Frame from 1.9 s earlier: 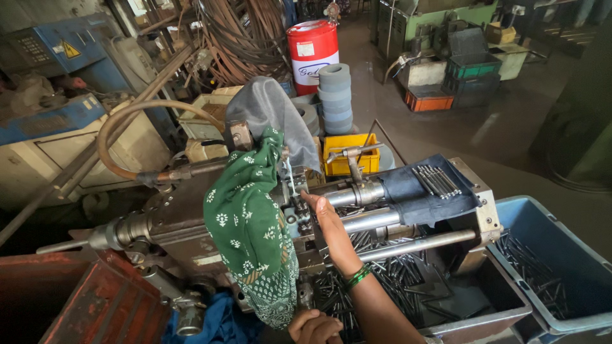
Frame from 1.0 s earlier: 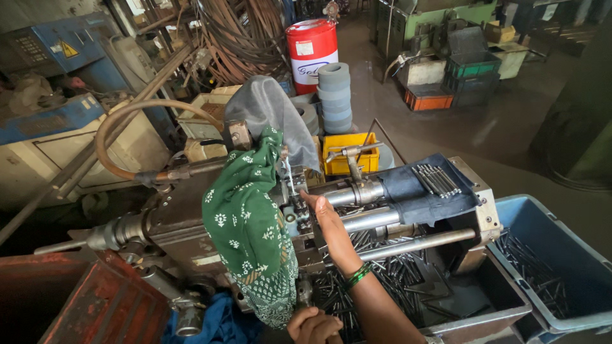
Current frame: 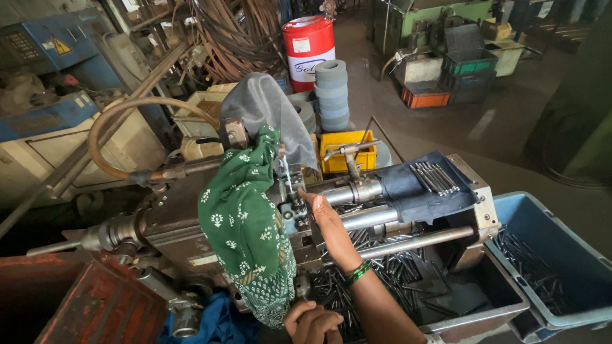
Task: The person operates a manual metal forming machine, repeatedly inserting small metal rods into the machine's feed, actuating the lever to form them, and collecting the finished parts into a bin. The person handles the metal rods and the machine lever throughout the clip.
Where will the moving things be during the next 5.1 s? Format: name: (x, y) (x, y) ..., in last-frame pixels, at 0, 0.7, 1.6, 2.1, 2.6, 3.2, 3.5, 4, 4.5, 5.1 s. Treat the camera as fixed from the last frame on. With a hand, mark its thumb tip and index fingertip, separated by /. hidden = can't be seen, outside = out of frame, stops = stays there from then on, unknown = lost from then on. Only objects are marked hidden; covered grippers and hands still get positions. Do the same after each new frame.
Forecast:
small metal rod: hidden hidden hidden (346, 194) (359, 188) (375, 188) (366, 193) (375, 188) (367, 189) (366, 189)
left hand: (331, 319)/(335, 319) (332, 321)/(334, 321) (331, 320)/(334, 325) (331, 321)/(333, 323) (333, 321)/(332, 327) (331, 318)/(333, 330) (333, 323)/(330, 333) (333, 323)/(333, 328) (331, 319)/(334, 319) (331, 316)/(333, 321)
right hand: (320, 197)/(300, 194) (317, 196)/(307, 185) (404, 167)/(406, 158) (344, 200)/(342, 191) (357, 195)/(357, 179) (373, 192)/(369, 181) (353, 203)/(363, 182) (364, 197)/(363, 188) (362, 196)/(356, 192) (358, 196)/(355, 192)

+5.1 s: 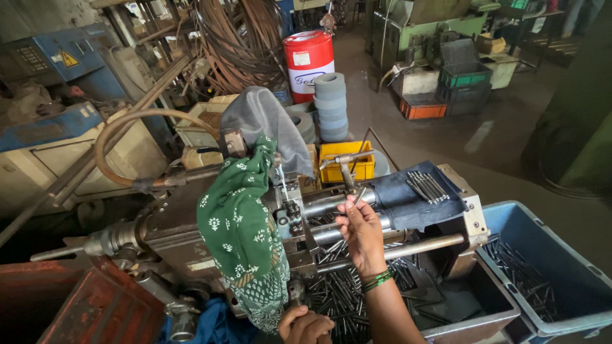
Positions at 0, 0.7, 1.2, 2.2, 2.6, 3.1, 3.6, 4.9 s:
small metal rod: (359, 197) (359, 196) (349, 198) (350, 212) (347, 212) (352, 209) (343, 211) (290, 199)
metal machine lever: (296, 295) (296, 296) (296, 295) (297, 295) (297, 296) (297, 296) (297, 299) (300, 308)
right hand: (351, 204)/(348, 200) (354, 201)/(348, 202) (345, 202)/(349, 222) (335, 210)/(333, 195) (334, 208)/(326, 214) (339, 207)/(332, 203) (331, 210)/(325, 206) (291, 193)/(299, 200)

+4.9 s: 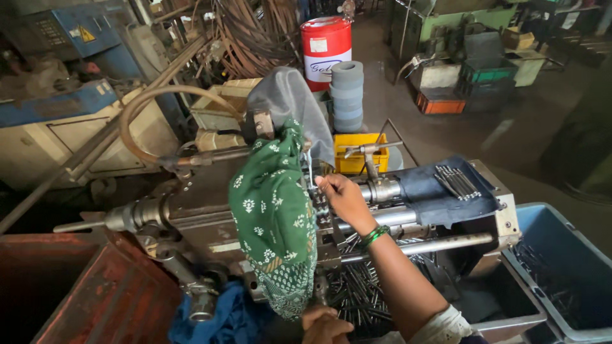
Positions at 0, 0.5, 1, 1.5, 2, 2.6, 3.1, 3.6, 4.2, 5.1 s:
right hand: (317, 180)/(323, 188) (330, 178)/(334, 185) (345, 179)/(338, 178) (339, 184)/(332, 184) (341, 190)/(317, 185) stops

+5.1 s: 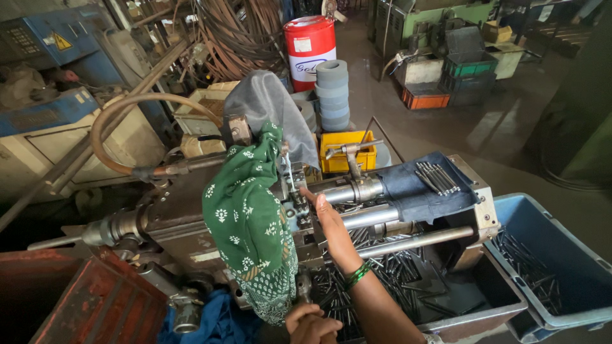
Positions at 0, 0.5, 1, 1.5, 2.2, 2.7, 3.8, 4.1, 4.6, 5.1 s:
small metal rod: hidden hidden hidden hidden hidden (370, 160) (354, 187) stops
right hand: (323, 196)/(302, 191) (322, 196)/(302, 190) (321, 197)/(301, 192) (319, 199)/(305, 188) (425, 183)/(425, 180) (367, 169)/(368, 156) (345, 197)/(351, 180) (345, 197)/(349, 179) (345, 196)/(347, 183) (345, 196)/(346, 184)

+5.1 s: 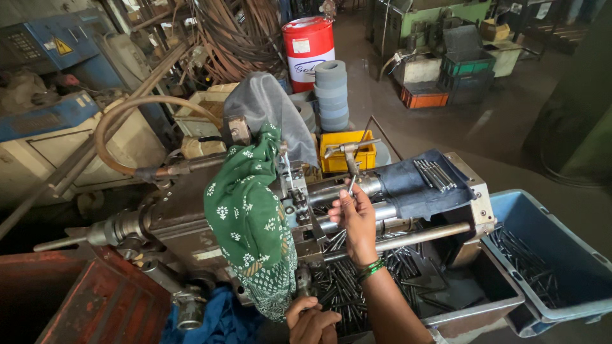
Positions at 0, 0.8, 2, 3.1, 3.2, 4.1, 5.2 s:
small metal rod: (351, 184) (350, 185) (349, 185) (348, 185) (348, 185) (348, 185) (314, 182)
right hand: (344, 193)/(344, 182) (343, 194)/(339, 187) (342, 195)/(339, 188) (341, 195)/(338, 187) (341, 195)/(338, 188) (341, 194)/(338, 188) (313, 185)/(316, 183)

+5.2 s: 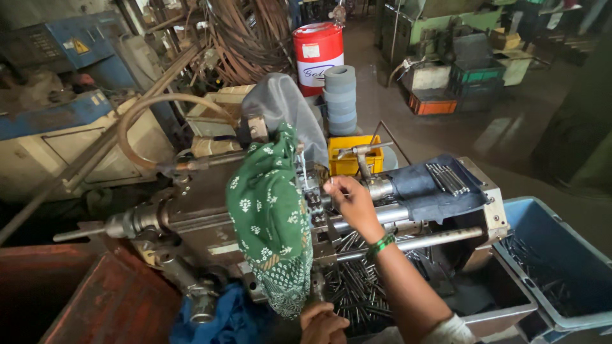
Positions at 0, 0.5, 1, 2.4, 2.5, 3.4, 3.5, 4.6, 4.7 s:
right hand: (326, 187)/(328, 184) (306, 185)/(311, 190) (345, 173)/(343, 177) (338, 190)/(316, 186) (339, 191)/(317, 188) (336, 192)/(316, 188) stops

